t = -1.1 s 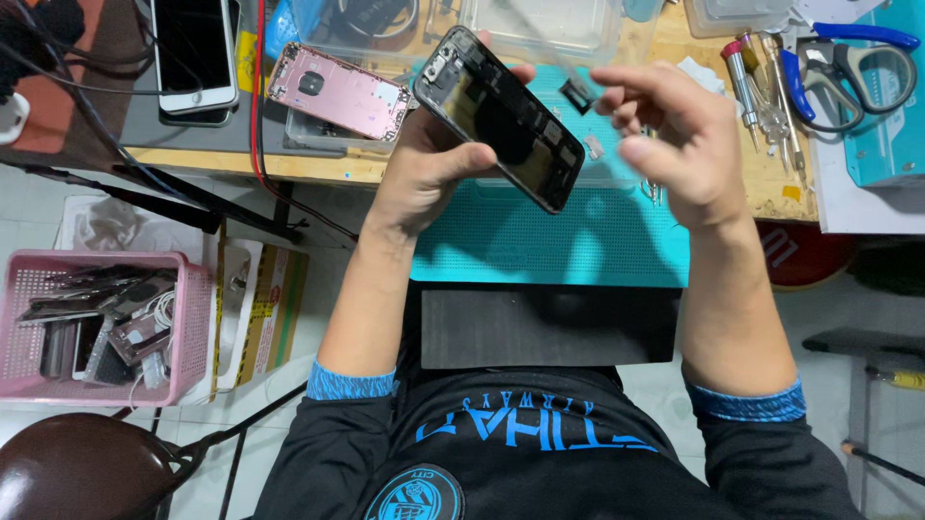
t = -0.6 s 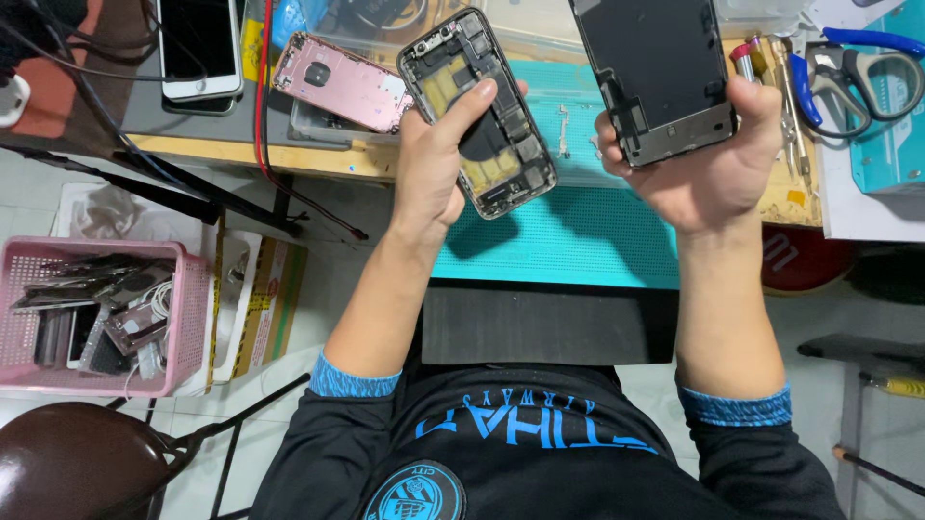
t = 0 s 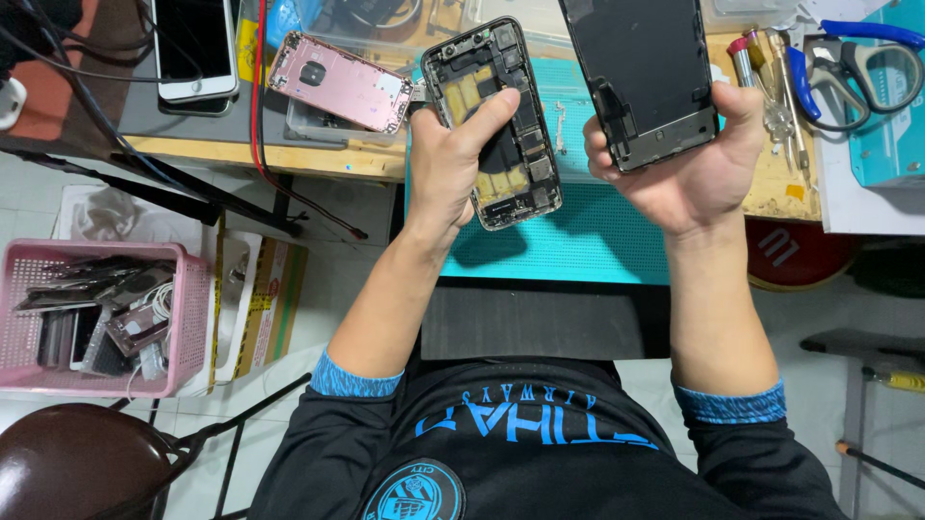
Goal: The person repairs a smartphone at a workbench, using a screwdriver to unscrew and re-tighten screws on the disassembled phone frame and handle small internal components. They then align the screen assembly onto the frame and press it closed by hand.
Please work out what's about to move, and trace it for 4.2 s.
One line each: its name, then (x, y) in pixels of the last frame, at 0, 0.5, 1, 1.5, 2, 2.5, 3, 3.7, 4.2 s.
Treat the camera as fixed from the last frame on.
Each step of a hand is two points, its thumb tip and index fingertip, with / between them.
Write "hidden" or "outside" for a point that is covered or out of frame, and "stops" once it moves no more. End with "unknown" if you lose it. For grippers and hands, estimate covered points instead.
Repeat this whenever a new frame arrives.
black phone frame with internal components: (491, 124) (492, 115) (487, 115) (483, 113) (501, 114) (522, 96) hidden hidden hidden
black phone screen assembly: (640, 69) (636, 69) (572, 77) (512, 106) (518, 102) (535, 84) (524, 104) (518, 104) (507, 102)
left hand: (511, 97)/(514, 88) (501, 81)/(506, 71) (395, 71)/(501, 38) (423, 79)/(524, 34) (444, 92)/(521, 32) (496, 86)/(548, 27) (433, 57)/(498, 5) (428, 33)/(499, 8) (396, 35)/(464, 7)
right hand: (727, 88)/(640, 91) (719, 98)/(633, 94) (590, 175)/(582, 92) (536, 198)/(546, 104) (536, 201)/(546, 108) (548, 189)/(559, 98) (540, 200)/(550, 113) (526, 196)/(532, 111) (569, 119)/(551, 77)

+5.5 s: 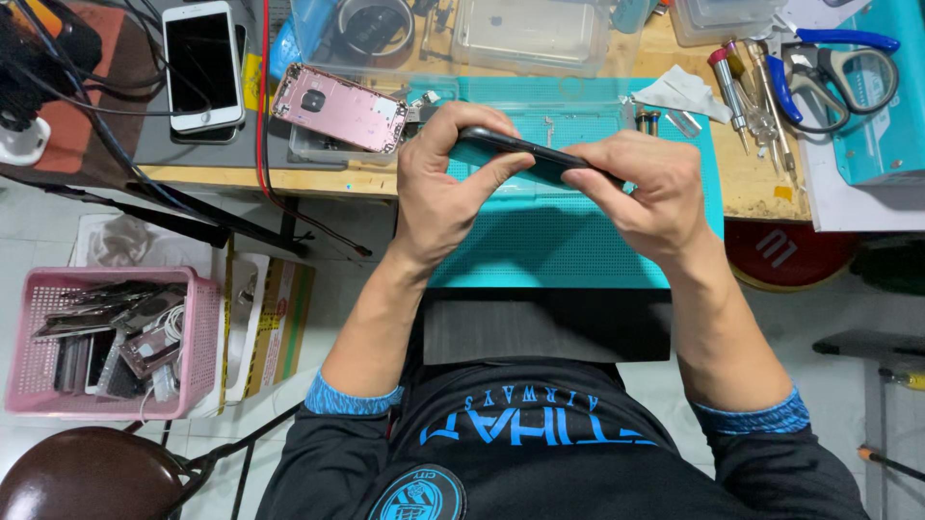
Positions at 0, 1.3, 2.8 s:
black phone frame with internal components: (538, 153) (583, 118) (509, 88)
black phone screen assembly: (538, 157) (580, 126) (512, 98)
left hand: (527, 160)/(505, 132) (557, 148)/(556, 104) (506, 58)/(492, 43)
right hand: (568, 175)/(565, 157) (609, 134)/(604, 110) (536, 56)/(543, 46)

